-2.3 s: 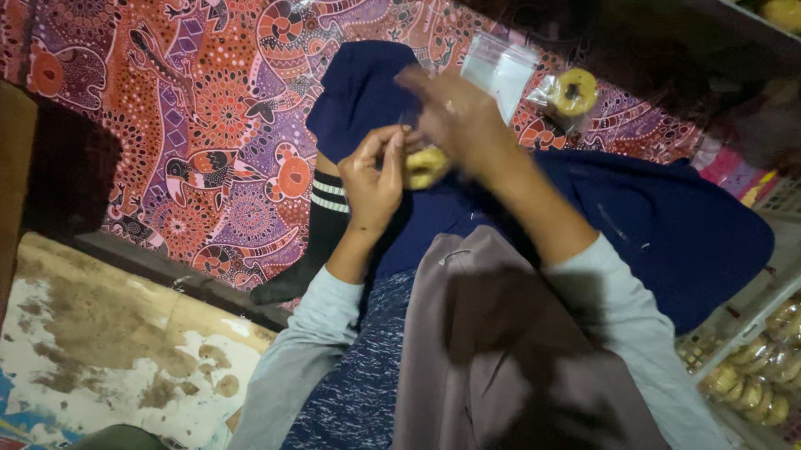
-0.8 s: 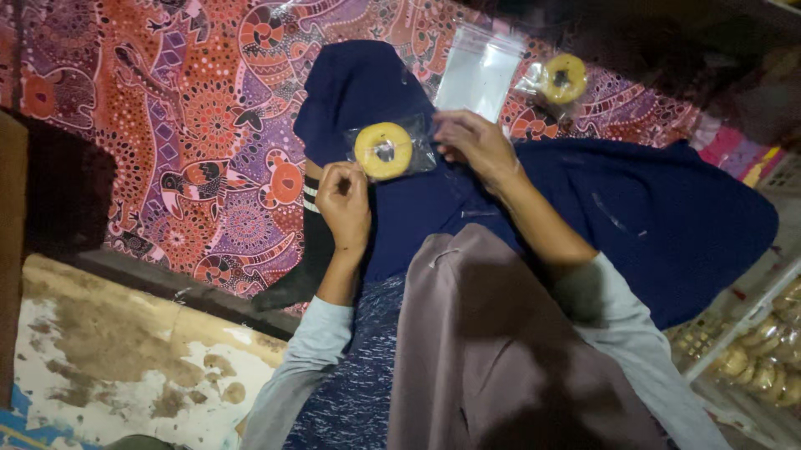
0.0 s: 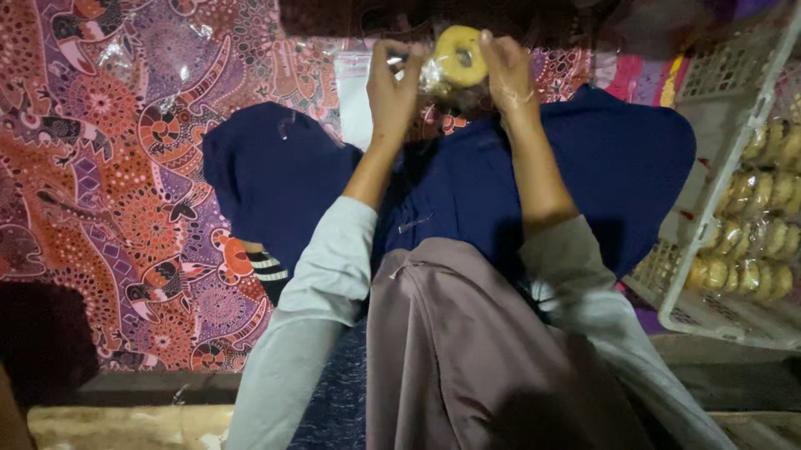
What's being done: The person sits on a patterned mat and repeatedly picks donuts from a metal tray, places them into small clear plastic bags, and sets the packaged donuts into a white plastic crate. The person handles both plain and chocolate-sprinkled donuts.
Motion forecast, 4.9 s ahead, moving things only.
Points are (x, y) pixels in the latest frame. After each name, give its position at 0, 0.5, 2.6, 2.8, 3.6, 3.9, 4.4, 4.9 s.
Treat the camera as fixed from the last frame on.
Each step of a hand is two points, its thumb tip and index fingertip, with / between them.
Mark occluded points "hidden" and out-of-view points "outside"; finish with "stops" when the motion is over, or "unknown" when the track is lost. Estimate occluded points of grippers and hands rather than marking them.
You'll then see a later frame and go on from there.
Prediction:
yellow donut in clear bag: (461, 56) (437, 75) hidden hidden hidden hidden hidden hidden
small clear plastic bag: hidden hidden hidden (368, 95) (403, 70) (399, 70) (338, 65) outside
left hand: (413, 57)/(403, 60) (432, 63)/(421, 64) (360, 92)/(353, 73) (364, 87)/(360, 70) (379, 75)/(379, 75) (378, 62)/(350, 52) (332, 45)/(318, 21) outside
right hand: (472, 45)/(470, 60) (470, 107)/(473, 99) unknown

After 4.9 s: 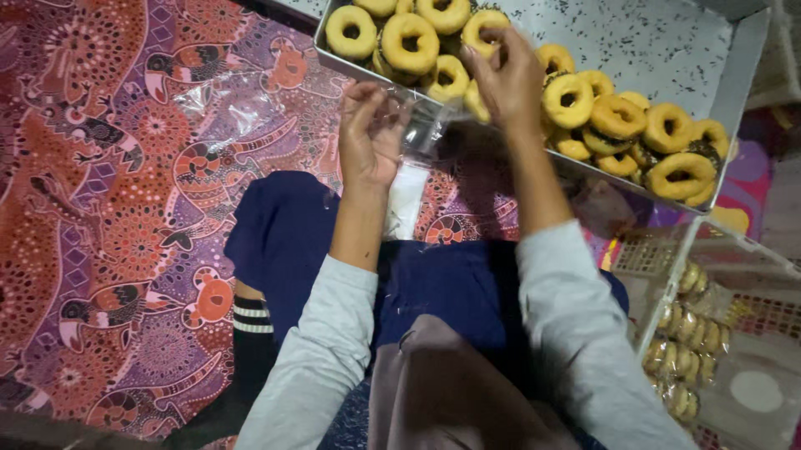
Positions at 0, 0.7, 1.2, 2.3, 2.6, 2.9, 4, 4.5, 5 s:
ring donut with chocolate sprinkles: (486, 34) (376, 133) (361, 176) (327, 299) (327, 305) (336, 303) (318, 255) (394, 251) (462, 203)
small clear plastic bag: (413, 125) (372, 129) (362, 176) (321, 286) (321, 292) (332, 298) (324, 253) (394, 251) (462, 203)
left hand: (377, 98)/(368, 92) (323, 116)/(359, 90) (388, 195)/(335, 152) (307, 254)/(318, 246) (315, 254)/(318, 243) (327, 263)/(335, 255) (294, 264)/(301, 271) (373, 256)/(368, 263) (408, 183)/(409, 174)
right hand: (470, 63)/(488, 51) (371, 150)/(405, 105) (360, 164)/(364, 145) (346, 267)/(342, 255) (333, 262)/(329, 254) (343, 243)/(326, 220) (367, 236)/(369, 248) (416, 236)/(414, 230) (458, 217)/(470, 197)

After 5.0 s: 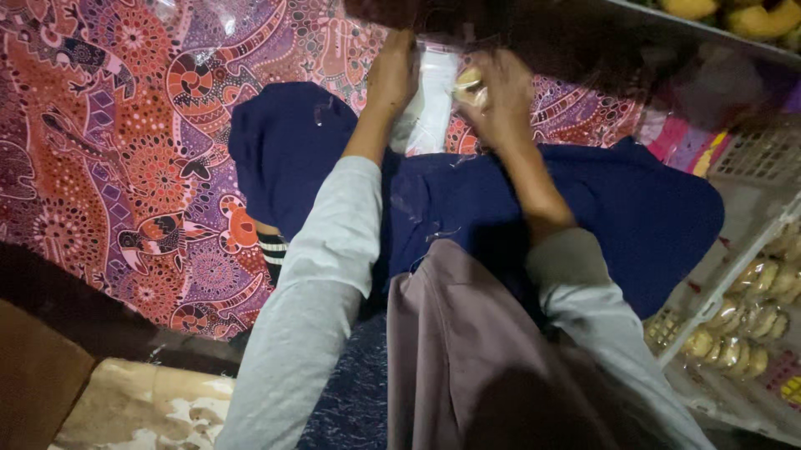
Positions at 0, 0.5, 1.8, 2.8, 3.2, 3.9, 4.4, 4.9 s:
ring donut with chocolate sprinkles: (472, 87) (466, 168) stops
ring donut with chocolate sprinkles: hidden hidden hidden (243, 65) (261, 174) (280, 217) (251, 164) (310, 186)
small clear plastic bag: (472, 87) (463, 171) stops
small clear plastic bag: hidden (426, 75) outside (257, 51) (272, 150) (289, 198) (257, 144) (315, 168)
left hand: (410, 60)/(411, 46) (417, 78)/(421, 69) outside (229, 90)/(205, 68) (230, 167)/(244, 162) (249, 157)/(256, 142) (206, 147)/(219, 129) (240, 167)/(270, 153)
right hand: (476, 101)/(491, 71) (447, 61)/(466, 42) outside (236, 99)/(246, 41) (304, 143)/(298, 124) (260, 184)/(216, 163) (354, 66)/(338, 28) (316, 139)/(303, 142)

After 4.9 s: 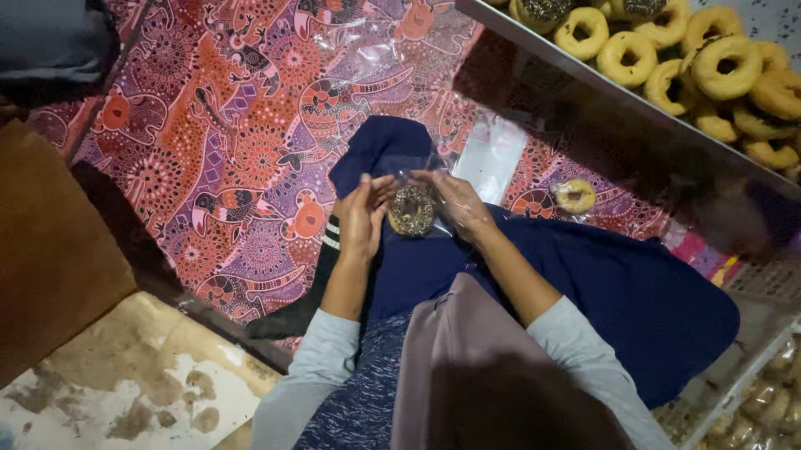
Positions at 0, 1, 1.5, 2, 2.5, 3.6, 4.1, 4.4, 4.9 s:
ring donut with chocolate sprinkles: (411, 210) (591, 198) hidden hidden hidden (574, 201) stops
ring donut with chocolate sprinkles: outside outside outside outside outside outside (546, 37) (515, 87) (422, 214)
small clear plastic bag: (414, 200) (588, 197) hidden hidden hidden (573, 200) stops
small clear plastic bag: hidden hidden (498, 170) (516, 152) (514, 137) (465, 48) (501, 54) (492, 100) (421, 198)
left hand: (364, 176)/(387, 176) (521, 134)/(517, 126) (494, 129)/(495, 129) (505, 120)/(498, 112) (494, 113)/(495, 105) (426, 20)/(454, 21) (453, 41)/(493, 14) (461, 108)/(461, 96) (392, 173)/(400, 171)
right hand: (433, 174)/(416, 175) (604, 177)/(608, 172) (541, 134)/(547, 126) (527, 115)/(523, 112) (541, 133)/(540, 110) outside (515, 77)/(567, 22) (477, 119)/(524, 65) (422, 200)/(424, 191)

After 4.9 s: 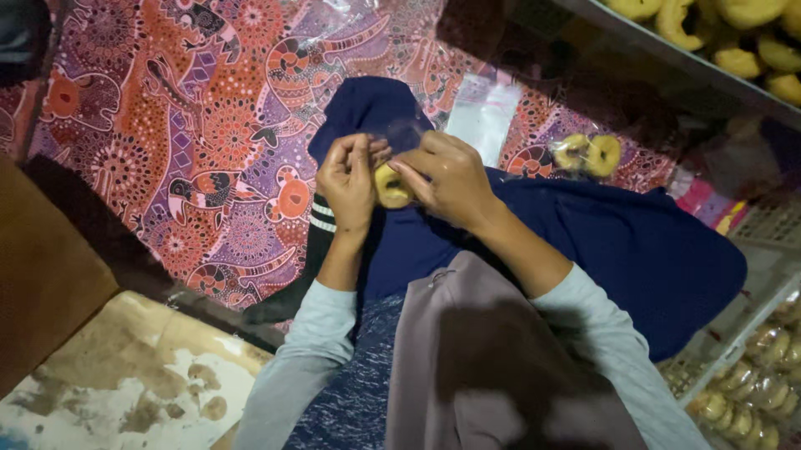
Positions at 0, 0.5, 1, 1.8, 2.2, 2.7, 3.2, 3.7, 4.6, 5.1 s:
ring donut with chocolate sprinkles: (602, 155) (602, 155) (602, 155) (602, 155) (602, 155) (604, 156) (606, 157) (776, 187) hidden hidden
ring donut with chocolate sprinkles: (571, 153) (571, 153) (571, 153) (571, 153) (571, 153) (574, 159) (577, 164) (707, 191) hidden hidden
ring donut with chocolate sprinkles: (394, 185) (396, 178) (395, 193) (391, 140) (401, 120) (628, 143) (605, 150) (765, 181) hidden hidden
small clear plastic bag: (602, 155) (602, 155) (602, 155) (602, 155) (602, 155) (600, 157) (599, 158) (751, 188) hidden hidden
small clear plastic bag: (568, 153) (568, 153) (568, 153) (568, 153) (568, 153) (573, 159) (577, 164) (709, 191) hidden hidden
small clear plastic bag: (396, 165) (399, 165) (399, 181) (395, 130) (404, 120) (616, 146) (594, 153) (744, 184) hidden hidden
small clear plastic bag: hidden hidden hidden hidden hidden hidden hidden hidden (481, 107) (484, 64)
left hand: (363, 139)/(372, 136) (375, 152)/(384, 145) (379, 161)/(387, 153) (368, 124)/(377, 127) (377, 135)/(380, 147) (594, 125)/(581, 119) (593, 130)/(584, 130) (684, 171)/(683, 167) (474, 88)/(471, 86) (457, 50)/(457, 38)
right hand: (396, 167)/(397, 158) (444, 107)/(444, 70) (448, 134)/(444, 104) (426, 107)/(413, 113) (442, 125)/(443, 127) (639, 141)/(635, 142) (597, 157)/(628, 166) (737, 215)/(752, 193) (634, 171)/(632, 157) (511, 47)/(512, 28)

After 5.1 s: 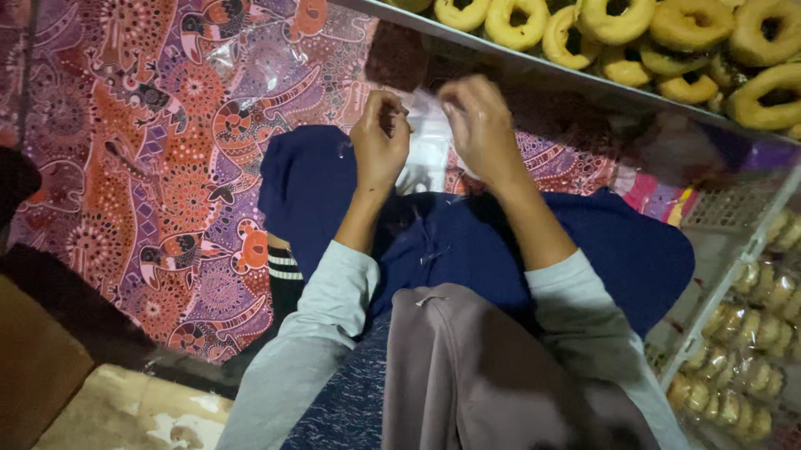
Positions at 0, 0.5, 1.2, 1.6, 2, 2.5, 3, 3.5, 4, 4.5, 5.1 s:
small clear plastic bag: (425, 131) (424, 141) (429, 141) (429, 143) (428, 157) (433, 152) (432, 145) (432, 145) (430, 147) (443, 157) (446, 156)
left hand: (402, 117)/(399, 107) (412, 122)/(408, 119) (409, 131)/(410, 131) (415, 129)/(409, 124) (398, 127)/(400, 128) (436, 152)/(437, 140) (441, 151)/(441, 148) (442, 155)/(441, 155) (437, 148)/(436, 143) (432, 121)/(430, 117) (436, 133)/(436, 128)
right hand: (447, 116)/(445, 100) (436, 126)/(436, 111) (442, 139)/(437, 119) (439, 134)/(438, 113) (446, 136)/(443, 135) (480, 137)/(482, 127) (480, 144)/(480, 138) (481, 144)/(480, 138) (478, 140)/(478, 135) (441, 168)/(441, 141) (457, 130)/(459, 116)

